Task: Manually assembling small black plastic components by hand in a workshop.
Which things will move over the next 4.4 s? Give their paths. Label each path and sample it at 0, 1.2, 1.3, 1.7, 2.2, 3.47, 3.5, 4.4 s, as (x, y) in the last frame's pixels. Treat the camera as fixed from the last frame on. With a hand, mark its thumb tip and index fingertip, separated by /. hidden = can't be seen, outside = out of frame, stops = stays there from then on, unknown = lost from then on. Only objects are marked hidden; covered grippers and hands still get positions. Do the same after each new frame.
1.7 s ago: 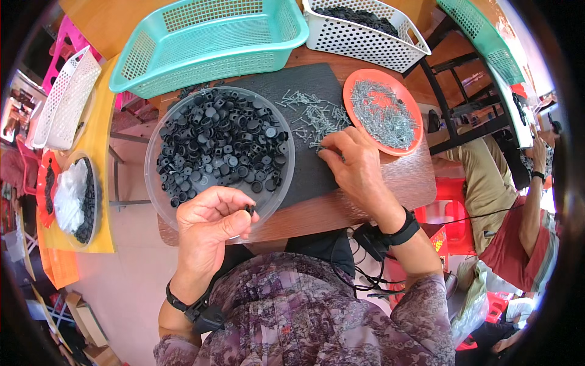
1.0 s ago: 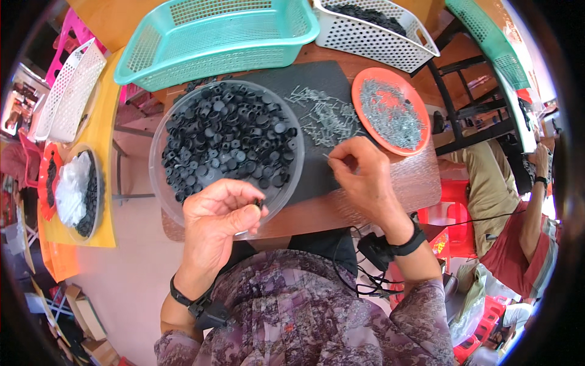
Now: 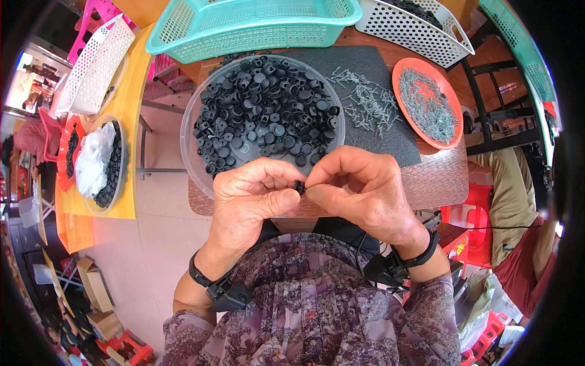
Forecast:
teal plastic basket: (254, 21) (254, 21) (254, 21) (254, 21) (254, 21) (147, 12) (140, 13) outside
small black plastic wheel: (299, 188) (252, 176) (260, 177) (259, 171) (273, 168) (269, 165) (267, 163) (274, 181)
thin metal pin: (304, 188) (262, 176) (269, 177) (268, 170) hidden hidden hidden hidden
left hand: (299, 196)/(296, 173) (252, 182)/(249, 166) (260, 185)/(255, 167) (260, 178)/(256, 162) (273, 176)/(266, 158) (265, 172)/(268, 160) (264, 172)/(267, 159) (271, 187)/(275, 172)
right hand: (317, 192)/(314, 188) (285, 179)/(296, 166) (283, 180)/(295, 167) (289, 183)/(297, 165) (291, 174)/(277, 151) (207, 4)/outside (197, 4)/outside (276, 1)/outside

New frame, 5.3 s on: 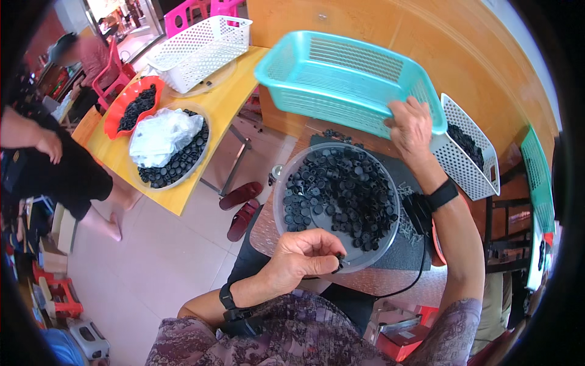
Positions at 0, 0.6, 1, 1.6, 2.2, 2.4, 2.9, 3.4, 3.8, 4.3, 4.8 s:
teal plastic basket: (349, 85) (318, 81) (303, 79) (322, 93) stops
small black plastic wheel: (339, 260) (340, 260) (340, 260) (324, 227) (330, 231) (333, 236) (336, 245) stops
thin metal pin: (346, 262) (347, 263) (341, 249) (331, 227) (337, 232) (342, 238) (342, 246) hidden hidden hidden hidden
black plastic caster housing: hidden hidden hidden (326, 241) (344, 240) (352, 239) (347, 244) (343, 245) stops
left hand: (337, 261)/(339, 248) (338, 264)/(342, 250) (337, 265)/(339, 251) (317, 229)/(322, 219) (323, 234)/(326, 220) (330, 242)/(329, 227) (337, 256)/(334, 237) (336, 257)/(333, 240) (336, 254)/(331, 239) stops
right hand: (390, 120)/(394, 116) (357, 111)/(360, 110) (329, 113)/(333, 109) (370, 212)/(375, 193) (338, 255)/(353, 237) (356, 250)/(359, 228) (350, 252)/(354, 232) (347, 253)/(352, 233) (346, 251)/(349, 231) stops

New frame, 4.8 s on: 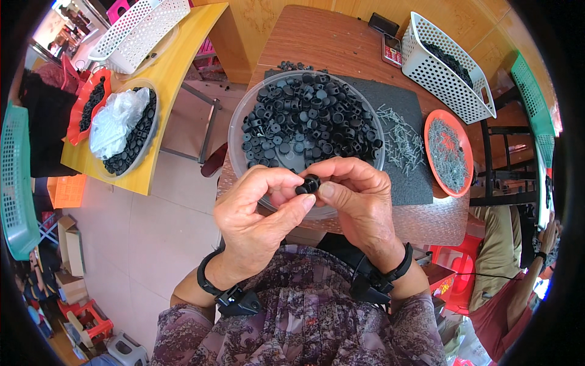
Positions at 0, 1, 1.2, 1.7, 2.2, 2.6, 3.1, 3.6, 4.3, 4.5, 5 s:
small black plastic wheel: (302, 189) (307, 191) (308, 192) (312, 190) (312, 188) (313, 189) (309, 189) (312, 189) (313, 192) (319, 192) (467, 68)
black plastic caster housing: (312, 183) (315, 185) (316, 186) (316, 188) (315, 187) (316, 187) (312, 188) (315, 188) (315, 192) (320, 192) (467, 68)
left hand: (306, 198)/(294, 181) (313, 206)/(299, 181) (315, 202)/(302, 184) (315, 204)/(304, 175) (317, 203)/(309, 172) (316, 203)/(309, 174) (315, 200)/(303, 174) (321, 202)/(312, 175) (317, 204)/(303, 183) (324, 206)/(316, 179) (264, 156)/(259, 135)
right hand: (319, 189)/(317, 167) (325, 187)/(320, 168) (323, 187)/(322, 169) (321, 192)/(323, 175) (321, 192)/(325, 177) (321, 191)/(325, 178) (319, 189)/(322, 178) (320, 191)/(324, 182) (323, 205)/(323, 189) (317, 210)/(330, 183) (466, 72)/(468, 60)

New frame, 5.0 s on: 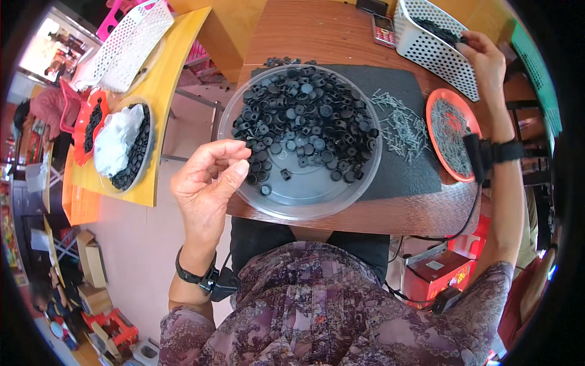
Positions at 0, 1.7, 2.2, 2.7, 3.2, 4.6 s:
small black plastic wheel: hidden (312, 193) (291, 197) (286, 192) (250, 185) (310, 195)
left hand: (246, 164)/(239, 143) (309, 199)/(313, 184) (293, 204)/(293, 188) (287, 200)/(280, 181) (250, 195)/(239, 175) (311, 200)/(302, 182)
right hand: (461, 45)/(461, 31) (325, 192)/(328, 183) (308, 204)/(310, 199) (316, 211)/(318, 206) (333, 164)/(326, 154) (398, 162)/(401, 163)

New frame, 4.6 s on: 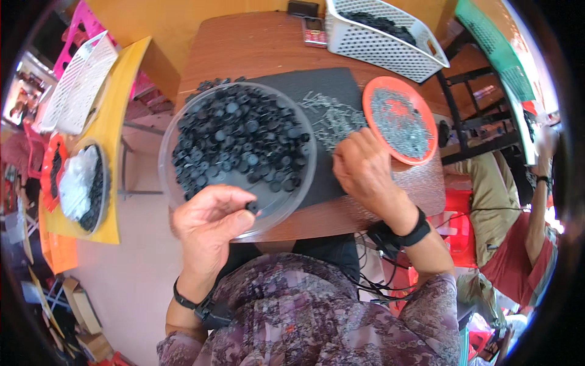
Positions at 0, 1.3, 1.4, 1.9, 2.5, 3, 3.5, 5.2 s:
small black plastic wheel: (251, 208) (253, 212) (252, 212) (236, 200) (200, 196) (234, 203) (243, 202) (257, 202)
thin metal pin: hidden (261, 211) (261, 211) (240, 199) (207, 193) (242, 200) (250, 199) hidden
left hand: (252, 213)/(243, 196) (253, 220)/(251, 199) (255, 220)/(251, 200) (240, 206)/(231, 188) (200, 203)/(193, 187) (237, 211)/(228, 192) (247, 212)/(236, 195) (267, 217)/(250, 191)
right hand: (344, 158)/(347, 158) (272, 210)/(273, 207) (272, 211)/(273, 208) (246, 194)/(250, 191) (239, 206)/(233, 199) (260, 206)/(250, 181) (266, 204)/(254, 179) (270, 196)/(265, 186)

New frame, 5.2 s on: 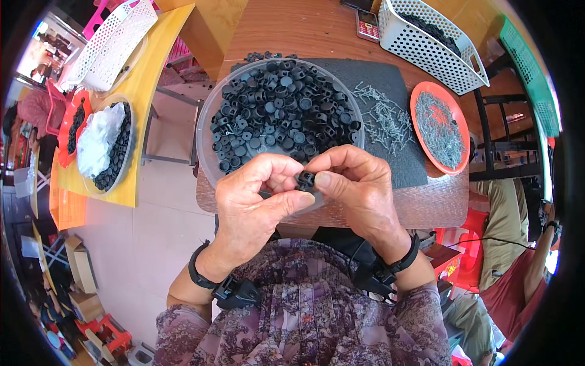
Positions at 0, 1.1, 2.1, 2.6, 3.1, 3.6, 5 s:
small black plastic wheel: (303, 181) (303, 180) (302, 180) (302, 183) (296, 189) (461, 44) hidden
black plastic caster housing: (307, 179) (305, 177) (305, 179) (305, 183) (298, 190) (461, 44) hidden
left hand: (309, 198)/(297, 168) (312, 196)/(295, 162) (313, 197)/(300, 172) (315, 195)/(295, 177) (306, 200)/(288, 188) (251, 162)/(248, 153) (283, 162)/(294, 148)
right hand: (317, 178)/(313, 166) (316, 176)/(312, 162) (313, 180)/(311, 170) (314, 183)/(312, 177) (299, 196)/(304, 187) (461, 34)/(461, 37) (415, 147)/(415, 138)

